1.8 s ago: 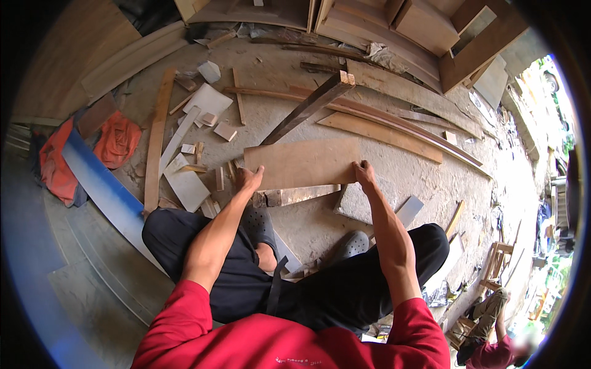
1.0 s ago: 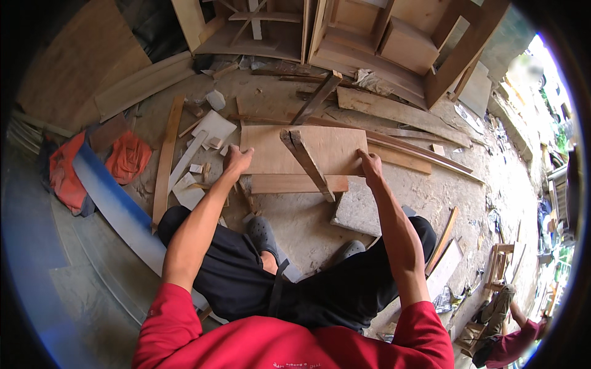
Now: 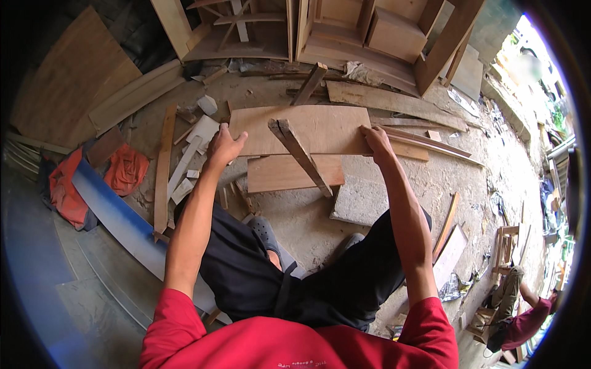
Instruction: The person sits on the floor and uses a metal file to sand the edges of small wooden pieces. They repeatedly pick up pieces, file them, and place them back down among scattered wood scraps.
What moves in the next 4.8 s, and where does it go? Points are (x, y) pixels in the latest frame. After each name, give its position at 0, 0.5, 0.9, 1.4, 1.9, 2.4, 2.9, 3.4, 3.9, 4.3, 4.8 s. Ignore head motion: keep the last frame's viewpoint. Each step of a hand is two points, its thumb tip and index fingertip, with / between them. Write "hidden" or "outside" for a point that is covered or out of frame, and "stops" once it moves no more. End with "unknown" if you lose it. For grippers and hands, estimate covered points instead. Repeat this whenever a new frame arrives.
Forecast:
left hand: (243, 133)/(226, 125) (287, 163)/(290, 133) (297, 163)/(297, 147) (290, 160)/(294, 138) (282, 113)/(286, 88) (286, 164)/(291, 128) (291, 159)/(295, 134) (291, 170)/(290, 144) (293, 169)/(289, 141) (299, 170)/(292, 141) (299, 169)/(293, 141)
right hand: (361, 124)/(361, 130) (366, 122)/(363, 127) (365, 118)/(361, 123) (366, 117)/(362, 124) (364, 116)/(360, 121) (358, 113)/(354, 122) (354, 113)/(350, 123) (346, 124)/(343, 133) stops

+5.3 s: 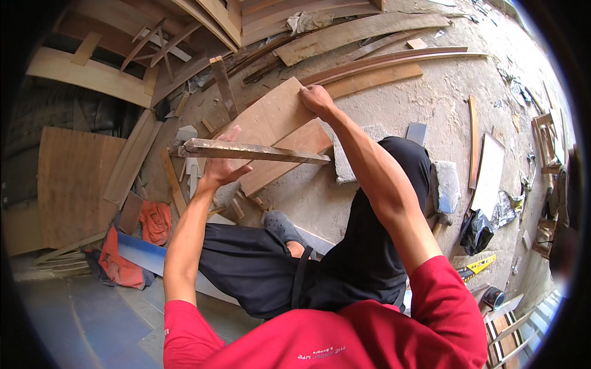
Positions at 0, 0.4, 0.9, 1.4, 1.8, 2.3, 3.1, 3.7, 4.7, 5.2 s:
rectangular plywood board: (261, 124) (261, 125) (258, 125) (257, 126) (257, 129) (261, 130) (265, 128) (276, 127) stops
left hand: (252, 165)/(239, 131) (233, 140)/(229, 128) (252, 165)/(251, 144) (269, 159)/(261, 144) (269, 159)/(261, 144) (190, 161)/(220, 133) (176, 117)/(195, 128) (194, 142)/(204, 137) (213, 151)/(212, 144) (211, 152)/(208, 144)
right hand: (301, 88)/(304, 96) (302, 89)/(305, 97) (303, 88)/(306, 97) (304, 87)/(307, 95) (304, 88)/(307, 96) (308, 87)/(311, 95) (308, 87)/(312, 92) (322, 84)/(328, 87) (312, 72)/(317, 76) (314, 76)/(321, 81)

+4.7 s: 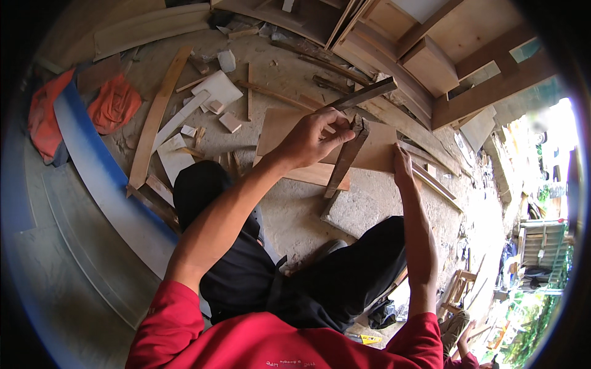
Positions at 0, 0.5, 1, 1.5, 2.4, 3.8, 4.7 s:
rectangular plywood board: (332, 143) (332, 145) (340, 142) (341, 142) (334, 139) (336, 138) (366, 148)
left hand: (353, 138)/(349, 129) (349, 137)/(348, 127) (338, 125)/(341, 123) (338, 119)/(338, 124) (341, 129)/(337, 118) (345, 134)/(340, 123) (355, 133)/(350, 135)
right hand: (397, 143)/(391, 145) (396, 146)/(389, 150) (394, 147)/(387, 150) (394, 146)/(387, 151) (384, 146)/(376, 154) (387, 147)/(379, 154) (421, 164)/(413, 168)

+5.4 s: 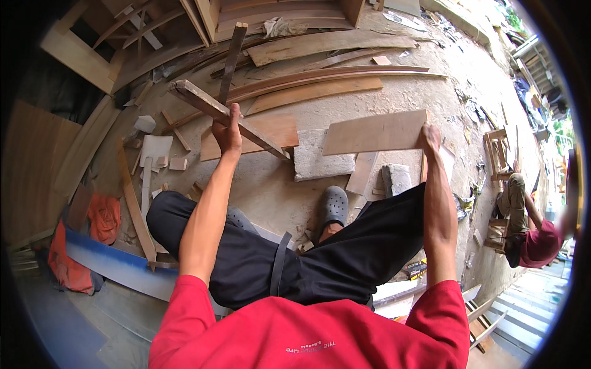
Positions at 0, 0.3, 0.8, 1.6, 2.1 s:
rectangular plywood board: (377, 132) (373, 157) (373, 165) (334, 162) (334, 162)
wooden frame of two posts with a plywood shelf: (254, 135) (254, 133) (251, 102) (269, 105) (232, 76)
left hand: (236, 104)/(238, 113) (229, 93)/(233, 106) (171, 87)/(184, 95) (203, 170)/(210, 167) (205, 140)/(235, 149)
right hand: (425, 124)/(426, 131) (415, 153)/(417, 164) (429, 177)/(432, 177) (280, 104)/(275, 80) (264, 80)/(245, 54)

